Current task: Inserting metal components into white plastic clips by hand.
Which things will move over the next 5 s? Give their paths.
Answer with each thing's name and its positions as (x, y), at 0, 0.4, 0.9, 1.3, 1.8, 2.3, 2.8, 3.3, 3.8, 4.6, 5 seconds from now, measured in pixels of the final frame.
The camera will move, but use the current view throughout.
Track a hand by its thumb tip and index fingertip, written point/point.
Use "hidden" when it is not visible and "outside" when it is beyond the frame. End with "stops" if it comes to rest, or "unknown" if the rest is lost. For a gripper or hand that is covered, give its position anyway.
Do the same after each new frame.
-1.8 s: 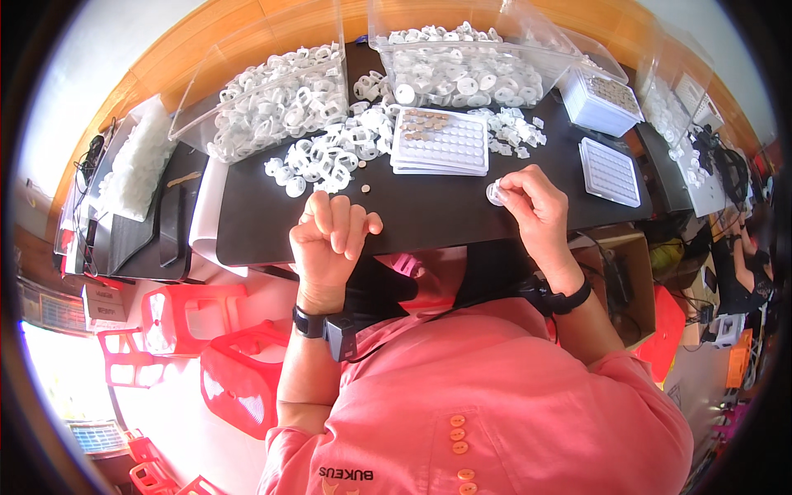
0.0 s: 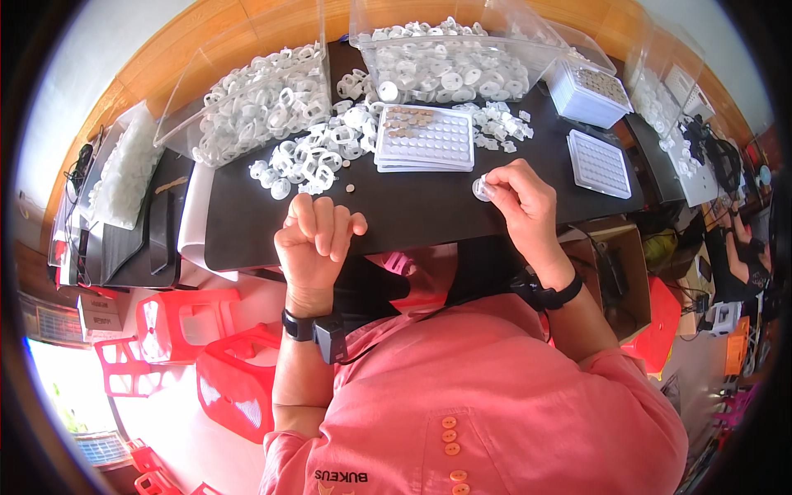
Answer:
left hand: (317, 228)/(306, 239) (317, 228)/(305, 238) (318, 228)/(306, 238) (316, 228)/(305, 238) (318, 228)/(304, 238) (317, 227)/(304, 237) (317, 229)/(304, 238) (317, 230)/(303, 238) (317, 228)/(303, 237) (326, 214)/(315, 221) (328, 214)/(316, 220)

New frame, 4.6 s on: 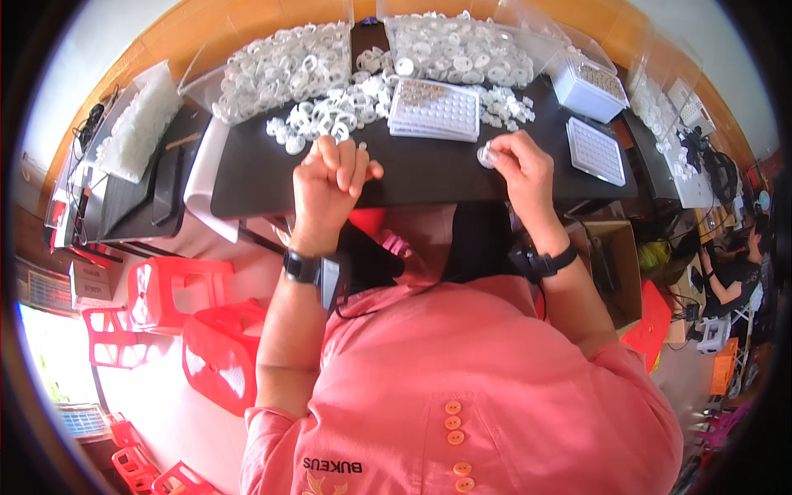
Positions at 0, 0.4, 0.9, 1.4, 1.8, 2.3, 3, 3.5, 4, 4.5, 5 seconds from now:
round white plastic clip: (486, 156) (486, 155) (489, 153) (487, 154) (488, 156) (488, 154) (486, 154) (462, 149) (433, 152) (419, 139) (401, 128)
small silver metal disc: hidden hidden hidden hidden hidden hidden hidden (471, 130) (433, 126) (422, 128) (396, 118)
left hand: (339, 166)/(327, 171) (340, 166)/(328, 170) (340, 167)/(325, 170) (339, 166)/(325, 168) (338, 170)/(328, 168) (340, 165)/(326, 167) (348, 156)/(352, 144) (407, 150)/(422, 130) (416, 149)/(425, 141) (394, 135)/(403, 137) (378, 116)/(406, 126)
right hand: (495, 153)/(497, 150) (492, 151)/(496, 147) (494, 150)/(498, 145) (492, 150)/(495, 145) (493, 153)/(497, 149) (492, 151)/(496, 146) (492, 150)/(495, 146) (478, 140)/(470, 130) (442, 138)/(434, 130) (426, 133)/(427, 126) (403, 116)/(397, 115)

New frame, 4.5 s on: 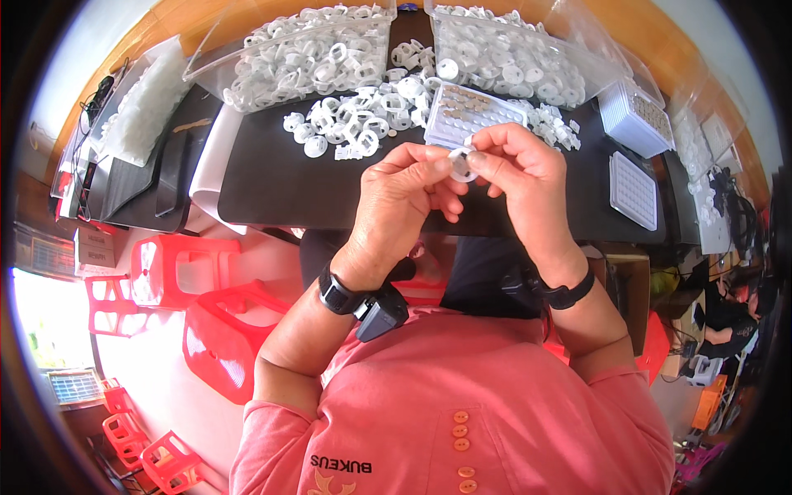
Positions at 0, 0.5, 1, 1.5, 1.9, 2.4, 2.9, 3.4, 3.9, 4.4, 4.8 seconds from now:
round white plastic clip: (463, 165) (444, 151) (362, 66) (330, 79) (339, 103) (346, 132) (349, 149) (350, 151) (350, 153) (353, 154) (402, 137)
small silver metal disc: (394, 159) (394, 159) (394, 159) (394, 159) (394, 159) (394, 159) (402, 153) (410, 148) (422, 169) (434, 192) (444, 211)
small silver metal disc: (468, 152) (440, 139) hidden hidden hidden hidden hidden hidden hidden hidden hidden
left hand: (435, 156)/(443, 158) (419, 133)/(450, 149) (328, 65)/(350, 54) (308, 83)/(320, 66) (315, 102)/(330, 104) (317, 130)/(340, 115) (322, 149)/(342, 132) (325, 150)/(344, 134) (323, 154)/(344, 136) (328, 156)/(348, 136) (377, 133)/(399, 117)
right hand: (472, 159)/(474, 151) (449, 138)/(442, 136) (398, 338)/(386, 304) (361, 371)/(366, 359) (336, 317)/(295, 278) (396, 210)/(398, 199) (410, 161)/(403, 161) (425, 159)/(415, 143) (434, 169)/(422, 157) (441, 182)/(434, 170) (452, 237)/(454, 217)

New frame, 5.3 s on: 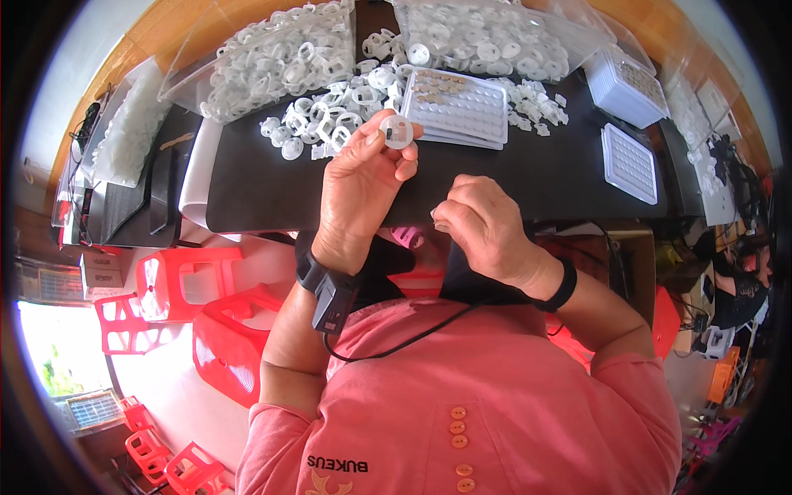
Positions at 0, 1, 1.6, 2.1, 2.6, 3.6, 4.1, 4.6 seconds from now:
round white plastic clip: (396, 131) (381, 118) (394, 123) (402, 126) (406, 130) (397, 133) (326, 152) (326, 151)
small silver metal disc: (434, 214) (359, 209) (399, 145) (404, 129) (406, 132) (396, 135) (326, 154) (324, 154)
left hand: (369, 131)/(391, 114) (355, 114)/(377, 101) (367, 121)/(382, 106) (383, 123)/(396, 110) (387, 126)/(399, 114) (375, 134)/(397, 117) (297, 157)/(325, 134) (300, 156)/(325, 134)
right hand: (444, 222)/(443, 213) (366, 213)/(367, 201) (399, 156)/(411, 139) (406, 139)/(414, 128) (414, 136)/(421, 130) (415, 129)/(418, 128) (394, 142)/(382, 120) (399, 150)/(382, 139)

